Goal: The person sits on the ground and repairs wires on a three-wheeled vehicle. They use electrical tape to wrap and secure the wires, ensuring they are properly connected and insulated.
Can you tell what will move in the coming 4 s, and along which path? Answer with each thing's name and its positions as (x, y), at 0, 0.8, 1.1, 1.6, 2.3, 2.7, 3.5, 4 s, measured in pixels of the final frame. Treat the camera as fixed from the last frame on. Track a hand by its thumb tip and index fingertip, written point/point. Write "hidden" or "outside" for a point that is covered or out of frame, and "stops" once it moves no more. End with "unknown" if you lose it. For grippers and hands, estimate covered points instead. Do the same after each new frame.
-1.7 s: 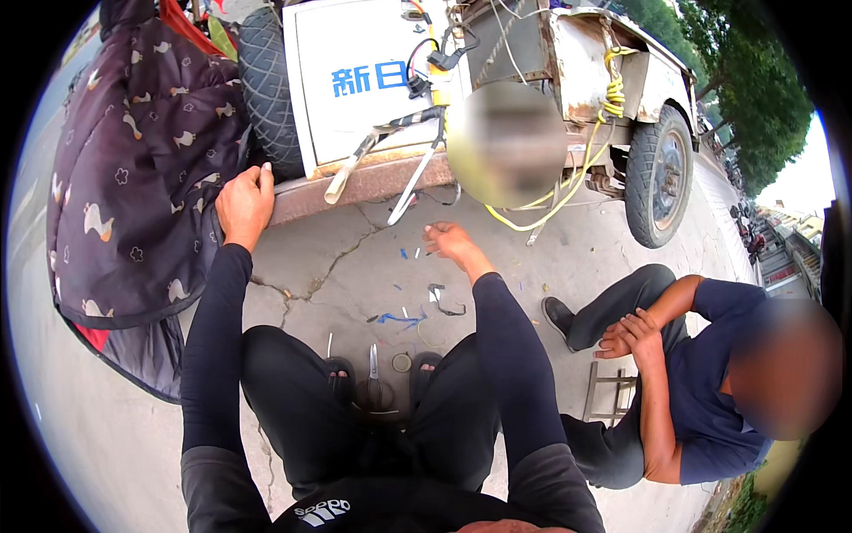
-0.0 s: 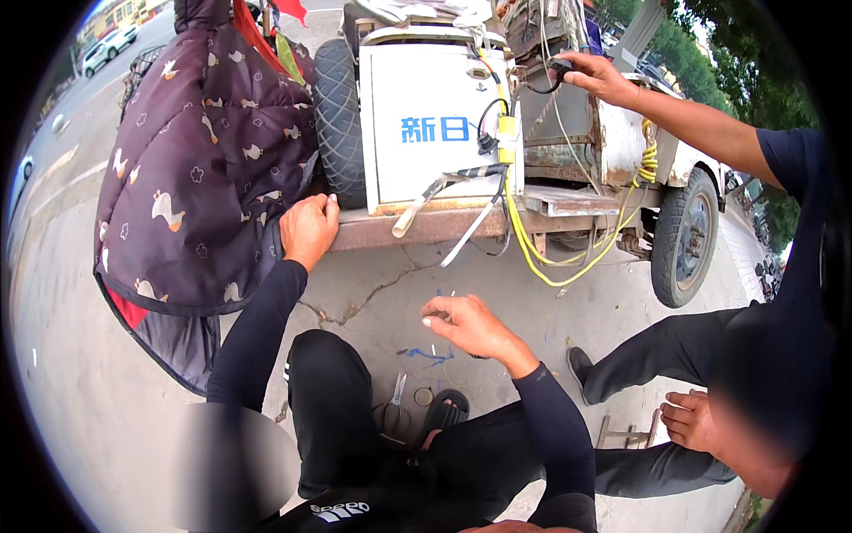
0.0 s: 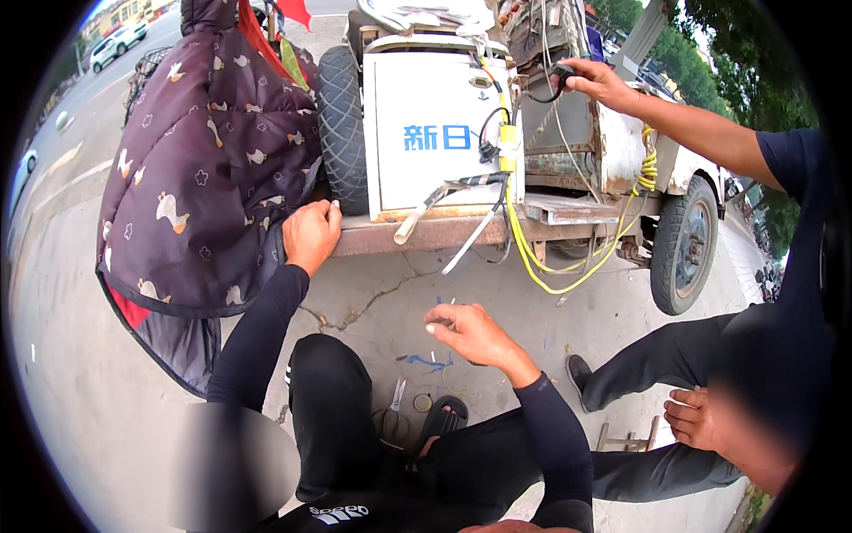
left hand: (337, 203)/(326, 217) (325, 215)/(319, 232) (342, 219)/(331, 232) (342, 234)/(331, 233) (334, 243)/(327, 242) (316, 244)/(310, 246) (327, 235)/(320, 239) (410, 327)/(397, 323)
right hand: (432, 329)/(429, 321) (459, 374)/(459, 359) (459, 359)/(459, 346) (477, 327)/(479, 322) (466, 328)/(469, 325) (465, 335)/(468, 337) (464, 327)/(468, 325) (537, 300)/(546, 288)

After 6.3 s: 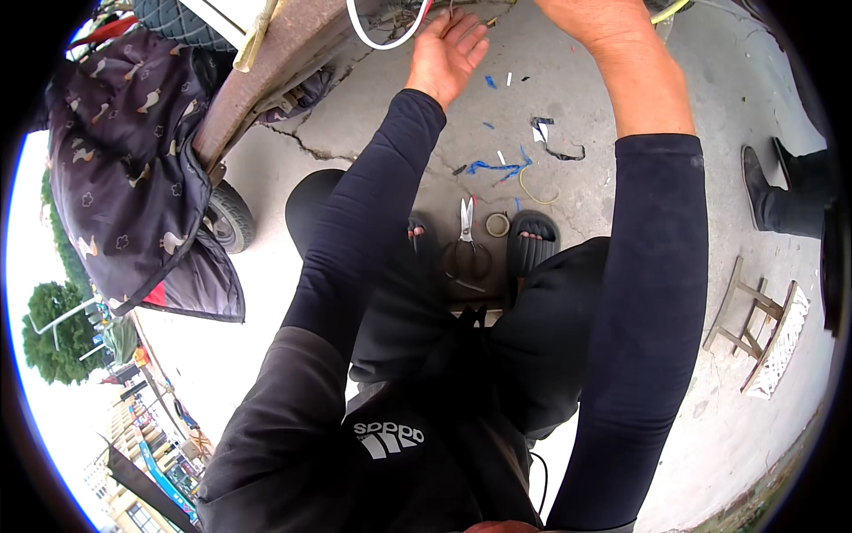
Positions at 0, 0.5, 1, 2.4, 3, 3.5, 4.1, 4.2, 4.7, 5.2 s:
white cable with red wire end: (370, 43) (372, 40) (370, 43) (373, 21) stops
left hand: (448, 10)/(458, 12) outside outside (474, 124)/(472, 123) (62, 149)/(91, 152) (121, 61)/(148, 77) (110, 52)/(121, 76) (92, 84)/(107, 106) (66, 205)/(90, 207) (63, 166)/(91, 178)

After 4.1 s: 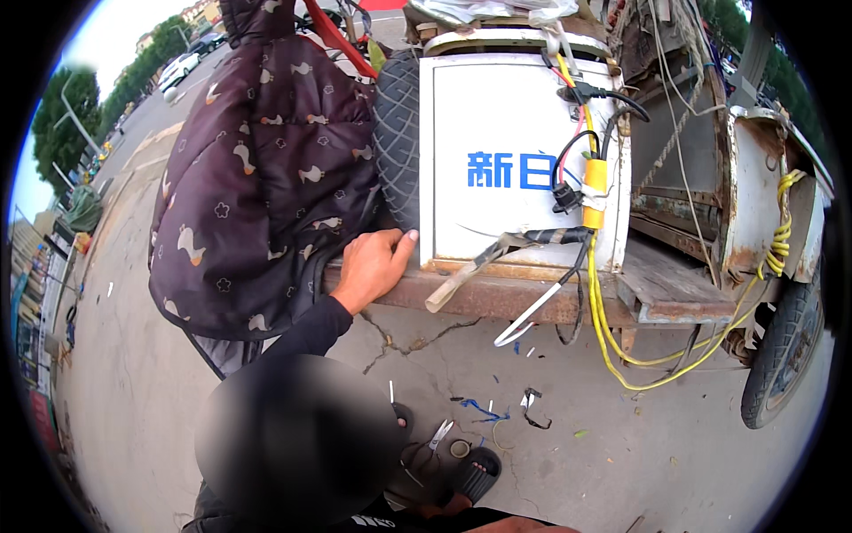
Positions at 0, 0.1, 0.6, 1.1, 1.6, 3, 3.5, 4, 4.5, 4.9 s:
white cable with red wire end: (522, 320) (522, 320) (522, 320) (522, 320) (522, 320) (522, 320) (522, 320) (522, 320) (522, 320) (493, 333)
left hand: (410, 233)/(391, 252) (386, 246)/(370, 265) (316, 327)/(315, 332) (353, 315)/(345, 328) (353, 294)/(340, 306) (364, 272)/(354, 285) (409, 268)/(393, 275) (389, 277)/(373, 286) (402, 286)/(391, 283) (403, 281)/(390, 276)
right hand: (413, 500)/(418, 500) (406, 504)/(412, 503) outside/(379, 522) (383, 519)/(392, 504) (394, 498)/(405, 482) (420, 452)/(430, 436) (434, 458)/(440, 442) (414, 468)/(421, 453) (483, 406)/(488, 403) (518, 352)/(520, 346)

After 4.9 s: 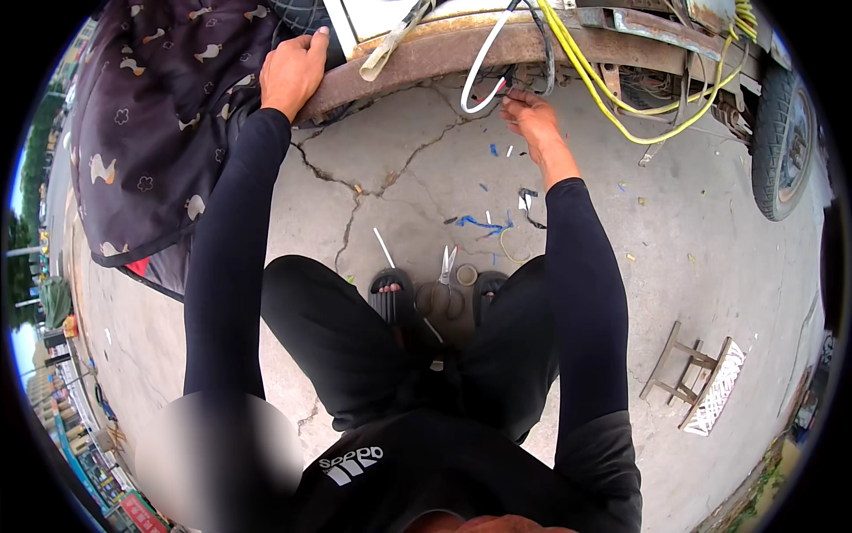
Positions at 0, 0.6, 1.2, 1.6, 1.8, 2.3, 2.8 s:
left hand: (326, 30)/(314, 46) (266, 5)/(262, 38) (235, 21)/(239, 50) (237, 20)/(238, 53) (235, 23)/(236, 55) (251, 21)/(251, 48) (293, 41)/(290, 60)
right hand: (504, 96)/(504, 94) (495, 101)/(506, 98) (491, 82)/(499, 80) (494, 77)/(502, 72) (492, 78)/(504, 70) (500, 82)/(505, 77) (491, 90)/(498, 90)

